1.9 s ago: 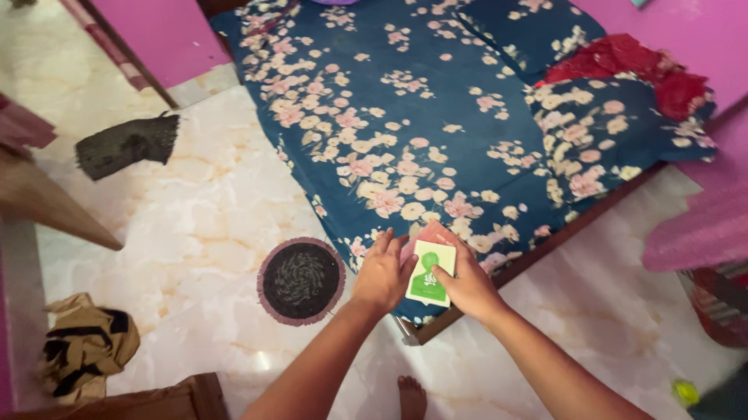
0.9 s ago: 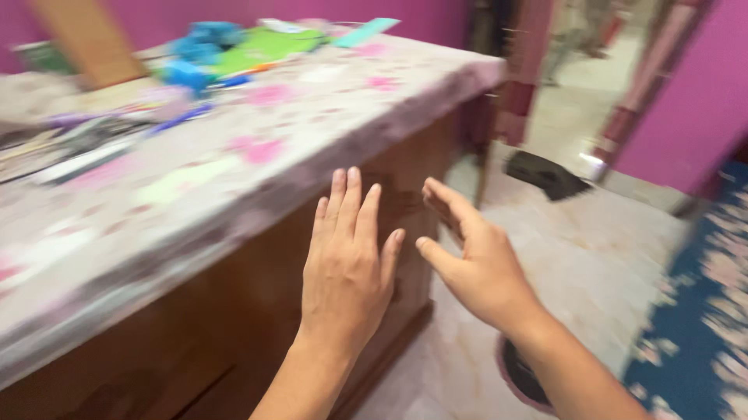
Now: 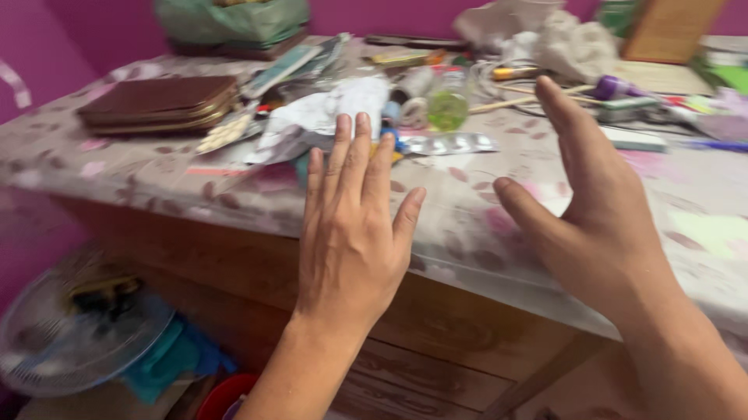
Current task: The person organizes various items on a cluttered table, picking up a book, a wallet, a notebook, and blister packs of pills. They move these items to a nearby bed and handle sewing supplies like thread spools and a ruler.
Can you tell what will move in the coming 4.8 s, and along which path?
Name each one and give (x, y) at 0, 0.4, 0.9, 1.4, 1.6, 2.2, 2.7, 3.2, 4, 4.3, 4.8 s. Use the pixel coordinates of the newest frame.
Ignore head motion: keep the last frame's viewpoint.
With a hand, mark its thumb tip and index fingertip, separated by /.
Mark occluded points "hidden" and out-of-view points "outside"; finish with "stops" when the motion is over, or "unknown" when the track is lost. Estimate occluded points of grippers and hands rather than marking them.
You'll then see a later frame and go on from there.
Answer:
crumpled printed paper: (318, 120) (318, 120) (277, 96) (297, 70) (287, 72) (311, 85) (355, 33) (373, 119) (289, 98) (223, 102) (148, 75)
teal plastic scoop: (303, 170) (303, 170) (303, 170) (303, 170) (303, 170) (303, 170) (303, 170) (303, 170) (303, 170) (303, 170) (323, 129)
left hand: (422, 194)/(384, 133) (310, 160)/(269, 107) (207, 123)/(191, 98) (230, 101)/(216, 99) (229, 95)/(209, 93) (235, 77)/(238, 54) (266, 82)/(267, 54) (276, 104)/(306, 99) (186, 134)/(208, 89) (166, 154)/(190, 134) (116, 90)/(147, 106)
right hand: (498, 188)/(542, 82) (375, 154)/(375, 70) (312, 109)/(308, 88) (287, 83)/(295, 38) (271, 73)/(289, 33) (340, 71)/(343, 70) (394, 21)/(383, 18) (413, 117)/(419, 107) (330, 74)/(333, 73) (246, 98)/(260, 75) (306, 153)/(312, 136)

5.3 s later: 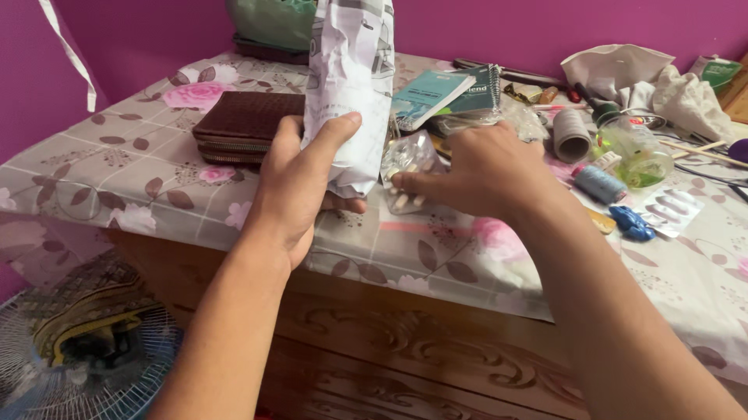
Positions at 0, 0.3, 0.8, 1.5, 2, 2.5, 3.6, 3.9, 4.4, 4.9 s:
crumpled printed paper: (348, 93) (317, 92) (322, 95) (487, 103) (699, 132) outside outside stops
teal plastic scoop: (520, 182) (507, 184) (480, 187) stops
blister pack of cream pills: (409, 169) (398, 154) (658, 92) outside outside stops
light blue spiral notepad: (428, 98) (428, 98) (428, 98) (428, 98) (428, 98) (428, 98) (444, 92) (435, 51) (425, 61) (494, 10)
dark green spiral notepad: (477, 91) (477, 91) (477, 91) (477, 91) (477, 91) (477, 91) (477, 91) (480, 89) outside (559, 66)
left hand: (350, 117)/(341, 123) (325, 115)/(328, 119) (341, 112)/(342, 118) (481, 119)/(471, 116) (668, 167)/(601, 123) outside/(725, 151) (411, 120)/(410, 104) (413, 60)/(405, 53) (430, 78)/(420, 67) (479, 51)/(470, 30)
right hand: (403, 181)/(468, 183) (396, 175)/(430, 152) (621, 139)/(640, 109) outside outside outside (511, 126)/(500, 83) (516, 90)/(502, 82) outside (585, 50)/(583, 27)

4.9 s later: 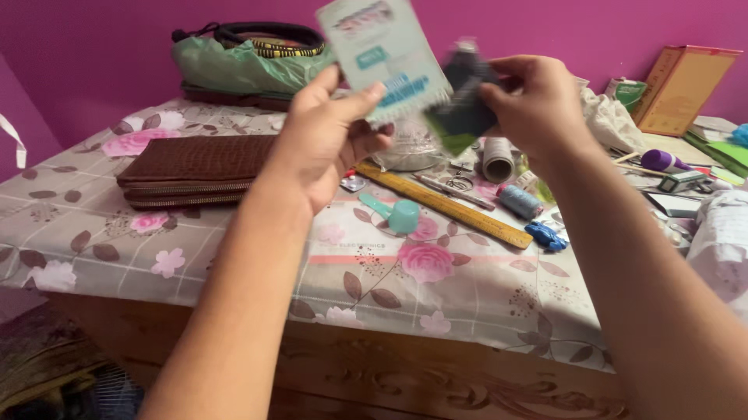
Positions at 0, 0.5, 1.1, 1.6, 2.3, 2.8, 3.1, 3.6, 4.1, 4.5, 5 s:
light blue spiral notepad: (383, 58) (445, 106) (445, 91) (481, 90) outside hidden hidden hidden hidden hidden outside
dark green spiral notepad: (463, 99) (484, 163) (470, 160) (499, 168) outside hidden hidden hidden hidden outside outside
brown leather zip wallet: (199, 170) (199, 170) (265, 156) (244, 110) hidden hidden hidden hidden hidden hidden outside
left hand: (375, 95)/(371, 74) (394, 138)/(362, 94) (258, 180)/(254, 145) (172, 15)/(168, 68) outside outside unknown
right hand: (480, 85)/(477, 64) (462, 103)/(465, 83) (466, 90)/(472, 70) (508, 91)/(528, 48) outside unknown

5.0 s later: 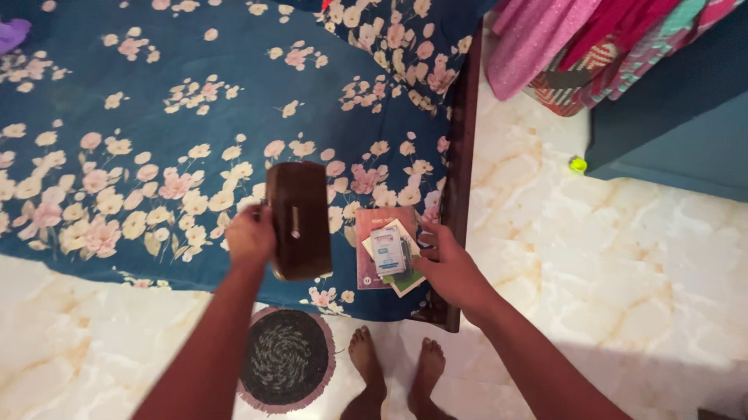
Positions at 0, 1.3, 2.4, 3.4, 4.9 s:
brown leather zip wallet: (299, 220) outside hidden hidden hidden
left hand: (268, 205)/(262, 206) outside unknown
right hand: (416, 260)/(425, 224) outside unknown

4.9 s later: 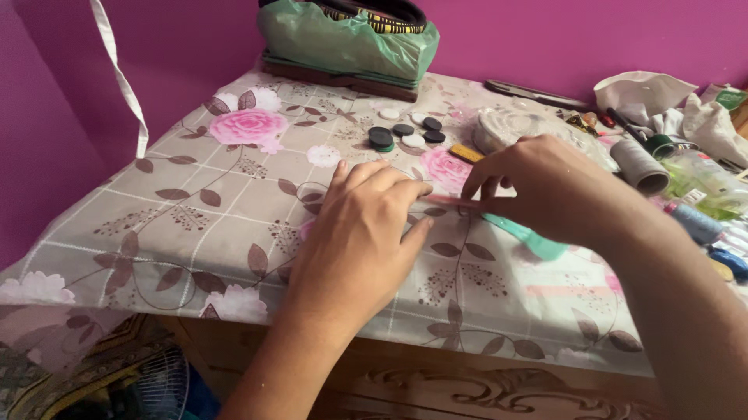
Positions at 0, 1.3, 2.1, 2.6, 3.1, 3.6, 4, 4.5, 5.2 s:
red pen: (453, 202) (489, 212) stops
stack of black and white game discs: (404, 131) (393, 138) (379, 138) (386, 142) (389, 142) (380, 133) (386, 140) (385, 147) (413, 110)
left hand: (430, 222)/(423, 192) (416, 212)/(404, 193) (409, 208)/(399, 188) (407, 208)/(403, 188) (389, 198)/(390, 182) stops
right hand: (477, 206)/(471, 196) (416, 154)/(404, 139) (386, 139)/(373, 118) (387, 164)/(375, 144) (398, 171)/(377, 156) (389, 146)/(371, 132) (397, 157)/(378, 141) (398, 172)/(366, 155) (416, 131)/(400, 118)

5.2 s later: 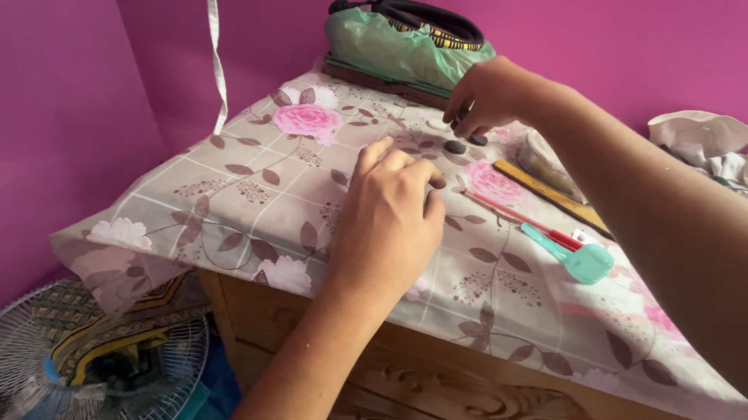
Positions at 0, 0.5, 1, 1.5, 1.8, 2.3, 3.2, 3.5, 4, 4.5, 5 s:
teal plastic scoop: (582, 261) (582, 261) (582, 261) (582, 261) (582, 261) (582, 261) (582, 261) (582, 261) (623, 245) outside outside
red pen: (525, 220) (525, 220) (525, 220) (525, 220) (525, 220) (525, 220) (525, 220) (525, 220) (557, 230) (588, 181) hidden
stack of black and white game discs: (460, 120) (461, 120) (451, 113) (480, 132) (477, 123) (481, 108) (692, 298) (694, 294) (682, 290) stops
left hand: (433, 189)/(432, 178) (437, 189)/(435, 179) (436, 186)/(434, 179) (433, 188)/(434, 179) (434, 190)/(435, 180) (433, 191)/(435, 183) (452, 210)/(452, 196) (473, 211)/(473, 184) (511, 222)/(532, 207) (572, 193)/(569, 175) (608, 199)/(650, 169)
right hand: (462, 139)/(448, 125) (457, 136)/(447, 123) (453, 129)/(443, 116) (481, 144)/(476, 131) (475, 138)/(469, 126) (476, 130)/(465, 116) (686, 324)/(660, 292) (662, 306)/(648, 250) (624, 244)/(616, 221) outside outside

